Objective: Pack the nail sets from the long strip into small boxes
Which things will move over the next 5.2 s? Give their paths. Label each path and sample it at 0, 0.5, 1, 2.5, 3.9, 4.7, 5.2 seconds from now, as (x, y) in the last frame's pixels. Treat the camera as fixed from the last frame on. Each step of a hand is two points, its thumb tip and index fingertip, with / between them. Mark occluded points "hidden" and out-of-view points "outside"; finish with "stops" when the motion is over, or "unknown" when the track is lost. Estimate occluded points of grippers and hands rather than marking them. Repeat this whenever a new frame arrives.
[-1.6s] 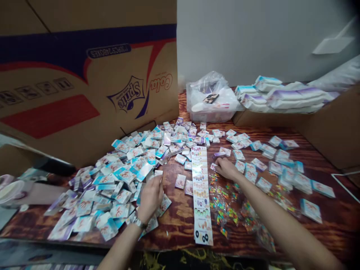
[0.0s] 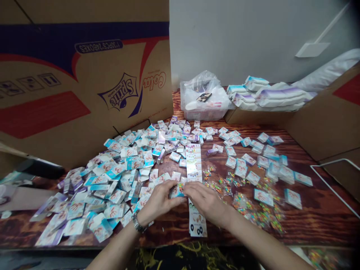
small blue and white box: (177, 192) (182, 190) (182, 190) (185, 189) hidden hidden hidden
clear packet of nails: hidden hidden hidden hidden (189, 168) (190, 189) (192, 193)
left hand: (184, 198)/(182, 186) (181, 196)/(184, 179) (177, 196)/(183, 180) (184, 191)/(182, 173) (191, 194)/(187, 176) (193, 192)/(196, 185) (193, 194)/(191, 185)
right hand: (190, 198)/(181, 196) (189, 190)/(185, 184) (186, 197)/(182, 194) (191, 190)/(183, 182) (196, 182)/(190, 179) (194, 187)/(189, 179) (199, 196)/(195, 197)

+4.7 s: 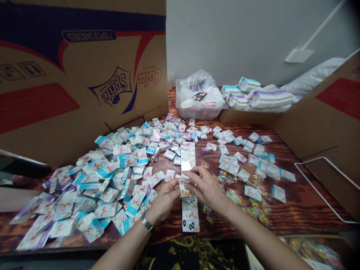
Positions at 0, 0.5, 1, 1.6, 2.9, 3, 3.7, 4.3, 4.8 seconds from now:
small blue and white box: (156, 178) (156, 178) (159, 177) (167, 172) (177, 184) (177, 183) (180, 185) (179, 186) (184, 188)
clear packet of nails: (184, 186) (186, 190) (189, 179) (192, 167) (181, 178) (182, 178) (181, 180) hidden hidden
left hand: (187, 189)/(190, 182) (187, 191)/(185, 183) (158, 177)/(158, 172) (164, 179)/(164, 168) (174, 189)/(178, 175) (175, 189)/(178, 174) (176, 190)/(180, 175) (177, 192)/(180, 177) (180, 195)/(189, 178)
right hand: (188, 184)/(184, 177) (193, 193)/(188, 194) unknown

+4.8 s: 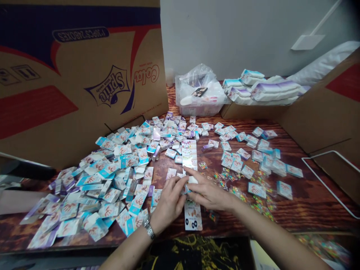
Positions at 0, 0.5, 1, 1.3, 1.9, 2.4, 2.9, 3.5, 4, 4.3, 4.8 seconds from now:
left hand: (182, 194)/(190, 178) (181, 194)/(187, 179) (181, 193)/(187, 179) (180, 191)/(186, 180) (181, 189)/(179, 172) (184, 189)/(178, 170) (182, 191)/(179, 171) (183, 189)/(179, 172) (182, 191)/(178, 172) stops
right hand: (191, 194)/(191, 196) (192, 193)/(185, 187) (192, 186)/(185, 183) (189, 183)/(185, 179) (189, 187)/(182, 177) (188, 185)/(187, 174) (188, 185)/(184, 178) (191, 187)/(183, 181) (189, 188)/(182, 184) (189, 191)/(182, 186) (186, 189)/(185, 187)

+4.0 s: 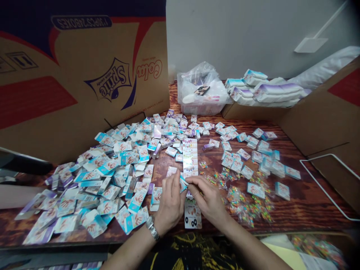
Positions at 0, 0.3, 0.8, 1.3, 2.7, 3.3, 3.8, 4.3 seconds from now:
small blue and white box: (183, 184) (183, 183) (183, 185) (186, 194) hidden hidden hidden hidden
clear packet of nails: hidden hidden hidden hidden (189, 167) (193, 178) (187, 182) (185, 186)
left hand: (184, 190)/(181, 171) (183, 191)/(180, 172) (183, 193)/(181, 173) (181, 198)/(186, 182) (190, 200)/(192, 185) (188, 184)/(187, 188) (187, 182)/(187, 178) (187, 190)/(186, 180)
right hand: (191, 187)/(184, 183) (191, 190)/(184, 185) (188, 188)/(186, 186) (188, 198)/(186, 185) (189, 177)/(185, 164) (201, 169)/(193, 168) (192, 191)/(187, 190) (192, 196)/(184, 193)

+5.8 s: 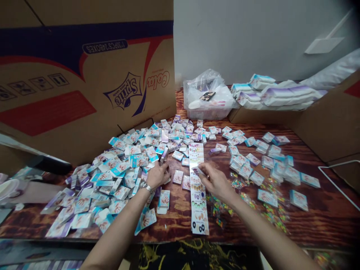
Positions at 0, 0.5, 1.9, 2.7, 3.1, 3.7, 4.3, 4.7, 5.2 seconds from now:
small purple and white box: (167, 173) (172, 177) (184, 185) (191, 189) (191, 184) (190, 183) (193, 187) (207, 180) (224, 171)
clear packet of nails: (199, 171) (185, 177) (189, 181) hidden hidden hidden hidden hidden hidden
right hand: (201, 174)/(198, 171) (189, 180)/(183, 178) (192, 183)/(194, 177) (195, 185)/(192, 182) (195, 184)/(192, 181) (195, 185)/(189, 180) (201, 182)/(196, 175) (217, 164)/(217, 153) (199, 185)/(191, 181)

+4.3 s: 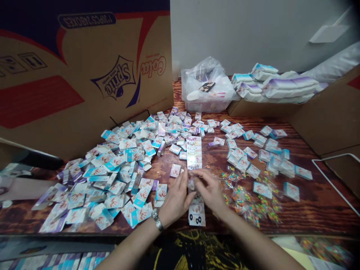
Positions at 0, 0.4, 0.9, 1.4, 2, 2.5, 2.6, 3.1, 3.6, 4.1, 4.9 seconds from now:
small purple and white box: (191, 182) (205, 175) (223, 166) (223, 166) (223, 166) (224, 166) (225, 154) (218, 150) (219, 147) stops
small blue and white box: (161, 194) (161, 194) (161, 194) (161, 194) (161, 194) (161, 194) (161, 194) (161, 194) (163, 197) (174, 186) (187, 180)
clear packet of nails: hidden hidden (190, 162) (192, 182) (187, 187) hidden hidden hidden (204, 159) (208, 168) (193, 177)
left hand: (188, 189)/(185, 169) (174, 188)/(175, 178) (188, 182)/(196, 194) (192, 191)/(194, 179) (187, 186)/(187, 180) (184, 185)/(183, 178) (183, 185)/(182, 179) (150, 181)/(151, 176) (160, 192)/(171, 188) (161, 189)/(168, 179) (182, 188)/(185, 174)
right hand: (199, 176)/(193, 170) (215, 158)/(215, 146) (197, 179)/(189, 175) (200, 176)/(191, 170) (193, 187)/(187, 179) (225, 162)/(228, 167) (228, 153)/(230, 157) (219, 153)/(218, 155) (209, 159)/(206, 159) (212, 167)/(211, 169) (199, 177)/(194, 178)

